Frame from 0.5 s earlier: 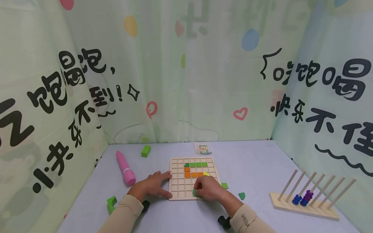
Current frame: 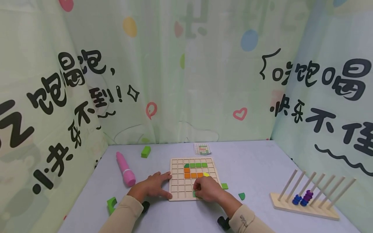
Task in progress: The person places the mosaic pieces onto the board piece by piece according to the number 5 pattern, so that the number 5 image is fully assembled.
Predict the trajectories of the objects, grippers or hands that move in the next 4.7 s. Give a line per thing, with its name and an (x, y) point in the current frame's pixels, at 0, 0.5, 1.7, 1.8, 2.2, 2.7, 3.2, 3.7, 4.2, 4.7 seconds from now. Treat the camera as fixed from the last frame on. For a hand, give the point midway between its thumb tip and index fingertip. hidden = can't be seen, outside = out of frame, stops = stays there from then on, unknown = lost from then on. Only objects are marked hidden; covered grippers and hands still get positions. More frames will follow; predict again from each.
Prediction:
dark green quarter-circle mosaic tile: (242, 196) hidden (244, 193) (244, 193) (244, 195) (232, 191) (208, 188) (189, 193) stops
right hand: (200, 191) (215, 189) (243, 193) (245, 193) (247, 195) (236, 188) (213, 187) (195, 190) stops

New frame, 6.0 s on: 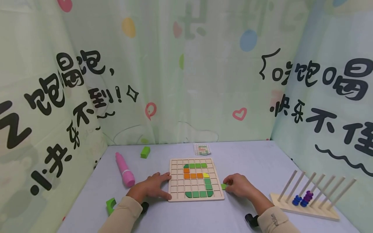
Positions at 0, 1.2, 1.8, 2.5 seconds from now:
light green square mosaic tile: (224, 186) (209, 185) (190, 186) (187, 187)
right hand: (229, 185) (215, 183) (196, 183) (193, 185)

